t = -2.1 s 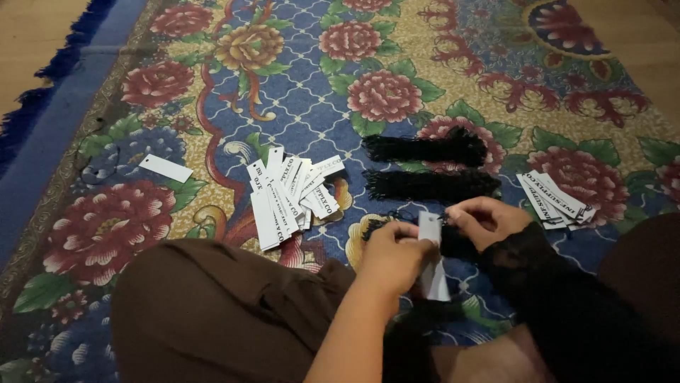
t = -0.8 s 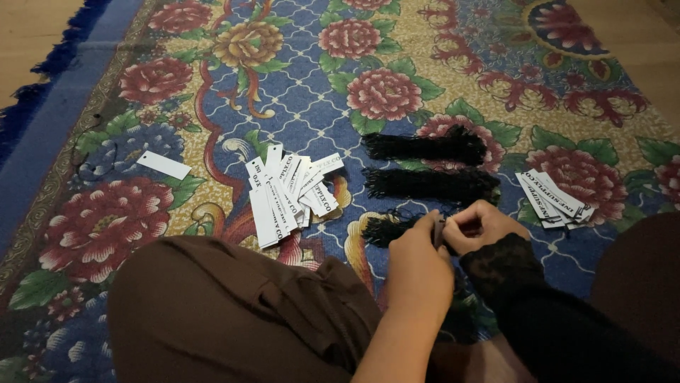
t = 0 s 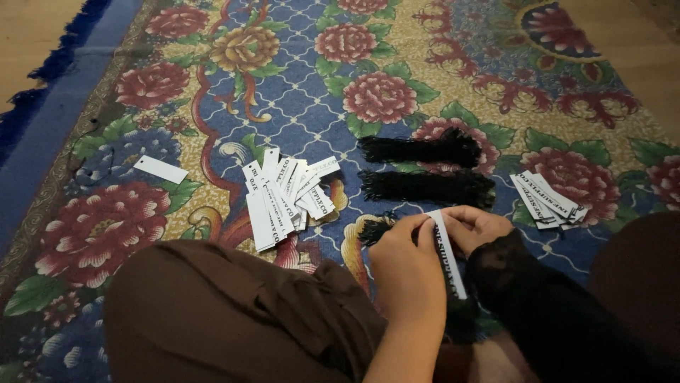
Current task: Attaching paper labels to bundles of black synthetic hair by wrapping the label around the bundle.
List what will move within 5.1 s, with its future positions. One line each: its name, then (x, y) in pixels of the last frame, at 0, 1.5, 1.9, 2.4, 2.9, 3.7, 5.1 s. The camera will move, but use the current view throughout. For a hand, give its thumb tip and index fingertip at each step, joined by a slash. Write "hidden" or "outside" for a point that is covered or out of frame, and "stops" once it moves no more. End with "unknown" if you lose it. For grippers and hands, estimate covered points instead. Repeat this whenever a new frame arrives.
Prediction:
white printed paper label: (447, 254) (475, 235) (468, 247) (471, 255) (458, 245) (437, 196) (446, 203)
thin black string: hidden (443, 203) (435, 216) (442, 219) (439, 214) (434, 205) (425, 210)
left hand: (427, 228)/(430, 225) (432, 224)/(437, 218) (422, 218)/(431, 223) (432, 223)/(443, 230) (428, 243)/(424, 245) (411, 222)/(412, 222) (418, 220)/(413, 224)
right hand: (447, 223)/(442, 217) (463, 208)/(464, 196) (450, 225)/(460, 210) (475, 204)/(447, 227) (461, 212)/(463, 191) (419, 227)/(424, 231) (447, 220)/(453, 212)

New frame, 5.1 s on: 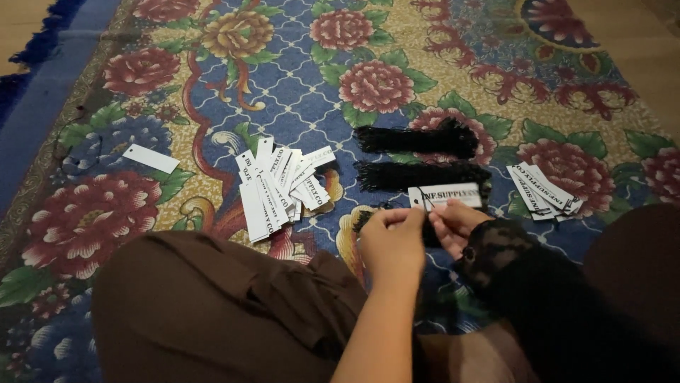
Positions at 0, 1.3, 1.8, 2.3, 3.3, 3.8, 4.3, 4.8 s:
white printed paper label: (445, 197) (463, 220) (445, 257) (450, 245) (441, 263) (456, 248) (462, 249) (447, 263)
thin black string: (424, 203) (434, 198) (425, 220) hidden hidden hidden hidden (426, 227)
left hand: (416, 214)/(411, 217) (431, 212)/(426, 201) (414, 227)/(414, 220) (422, 220)/(421, 213) (416, 232)/(429, 230) (430, 219)/(431, 222) (424, 213)/(431, 209) (392, 209)/(396, 216)
right hand: (445, 213)/(451, 206) (489, 246)/(457, 202) (443, 219)/(450, 199) (436, 220)/(441, 192) (444, 231)/(454, 213) (446, 216)/(463, 210) (454, 214)/(466, 200) (446, 239)/(451, 205)

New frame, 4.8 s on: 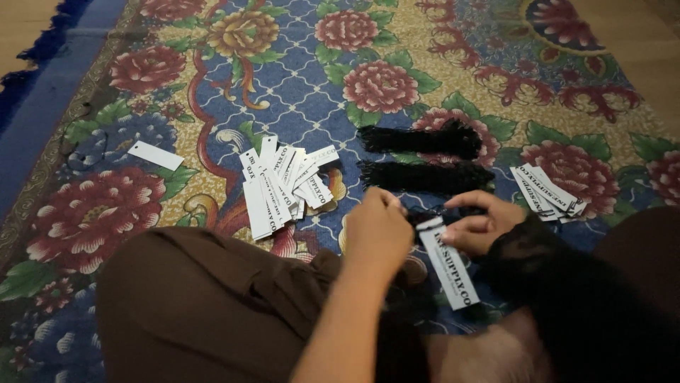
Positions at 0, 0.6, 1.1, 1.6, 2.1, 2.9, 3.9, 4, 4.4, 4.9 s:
white printed paper label: (447, 263) (464, 249) (469, 241) (491, 237) (549, 184) (542, 179) stops
thin black string: (427, 227) (431, 215) (443, 207) (483, 199) hidden hidden hidden hidden hidden hidden
left hand: (393, 209)/(396, 216) (410, 205)/(415, 209) (399, 188)/(401, 195) (418, 213)/(424, 217) (429, 229)/(424, 226) (345, 172)/(348, 172) (401, 225)/(410, 225) (405, 224)/(410, 223) (402, 228)/(397, 218) (385, 213)/(378, 210)
right hand: (447, 239)/(452, 206) (452, 220)/(450, 207) (460, 214)/(461, 200) (498, 211)/(483, 188) (553, 230)/(552, 211) (500, 201)/(494, 202) (466, 221)/(467, 214) (469, 222)/(470, 215) (487, 226)/(477, 215) (440, 230)/(434, 221)

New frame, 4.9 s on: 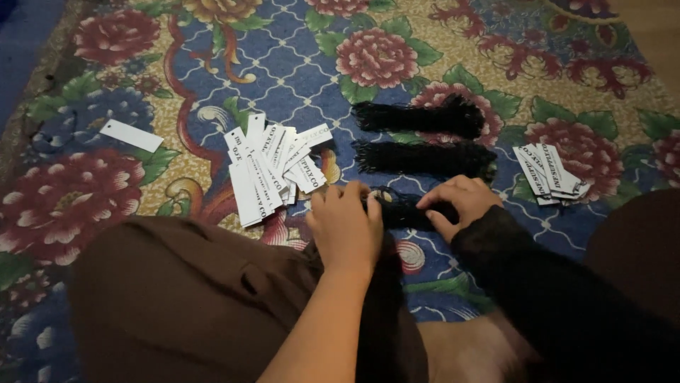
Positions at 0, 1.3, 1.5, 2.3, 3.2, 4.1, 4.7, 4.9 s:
white printed paper label: (309, 139) (309, 139) (309, 139) (309, 139) (309, 139) (308, 135) (357, 147) (385, 174)
thin black string: hidden (398, 196) (401, 198) (384, 193) (413, 196) (425, 175) (428, 162) hidden
left hand: (372, 201)/(365, 198) (390, 194)/(389, 196) (393, 196)/(394, 198) (309, 171)/(316, 170) (410, 212)/(412, 214) (347, 173)/(324, 147) (382, 222)/(381, 165) (413, 248)/(405, 196)
right hand: (431, 217)/(424, 208) (409, 206)/(410, 198) (403, 213)/(401, 195) (442, 216)/(436, 207) (420, 192)/(419, 188) (425, 177)/(424, 175) (426, 170)/(419, 162) (430, 180)/(418, 179)

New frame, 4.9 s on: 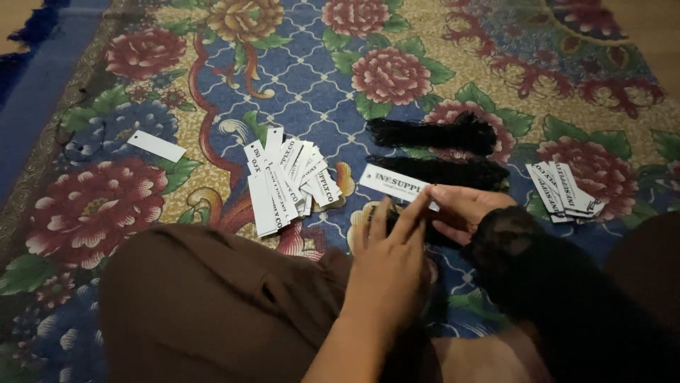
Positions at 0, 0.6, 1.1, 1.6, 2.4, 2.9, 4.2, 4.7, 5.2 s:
white printed paper label: (399, 187) (383, 191) (416, 243) (425, 227) (421, 221) (465, 215) (459, 229) (484, 249) (452, 267)
thin black string: hidden hidden hidden hidden hidden (444, 176) (425, 193) (454, 202) (431, 224)
left hand: (425, 261)/(418, 209) (342, 176)/(348, 174) (414, 201)/(409, 195) (421, 208)/(423, 201) (406, 198)/(409, 196) (329, 203)/(318, 189) (418, 200)/(419, 205) (453, 206)/(455, 205) (419, 234)/(419, 239)
right hand: (443, 194)/(430, 192) (429, 201)/(426, 192) (429, 210)/(428, 199) (440, 216)/(430, 204) (420, 209)/(420, 208) (465, 190)/(460, 189) (446, 201)/(441, 203) (454, 205)/(420, 218) (452, 211)/(453, 193)

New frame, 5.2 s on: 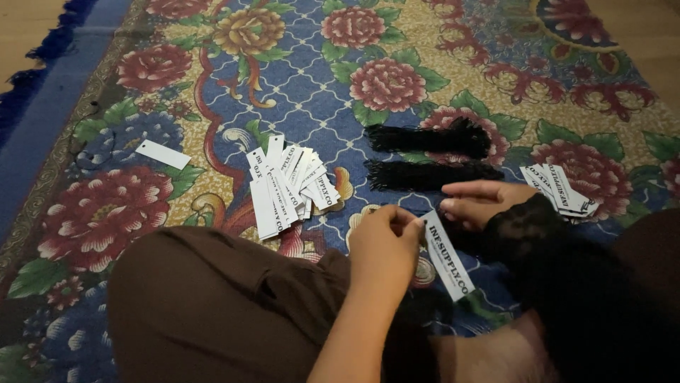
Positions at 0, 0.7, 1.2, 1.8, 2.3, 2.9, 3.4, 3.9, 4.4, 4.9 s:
white printed paper label: (446, 255) (438, 197) (444, 199) (461, 256) (426, 226) (447, 187) (468, 255) (457, 266) (468, 243) (468, 244)
thin black string: (429, 220) (426, 203) (415, 207) (433, 224) (423, 213) (411, 202) (441, 214) (436, 223) (439, 216) (442, 208)
left hand: (417, 228)/(417, 234) (403, 206)/(405, 207) (408, 204)/(402, 197) (421, 233)/(423, 227) (417, 233)/(412, 240) (409, 206)/(400, 199) (437, 222)/(431, 209) (431, 234)/(433, 223) (431, 217)/(427, 205) (436, 213)/(434, 202)
right hand: (450, 208)/(451, 191) (407, 220)/(408, 222) (436, 226)/(433, 224) (453, 214)/(457, 193) (430, 216)/(435, 199) (423, 214)/(423, 214) (455, 216)/(448, 199) (446, 221)/(453, 199) (445, 206)/(448, 195) (454, 211)/(454, 200)

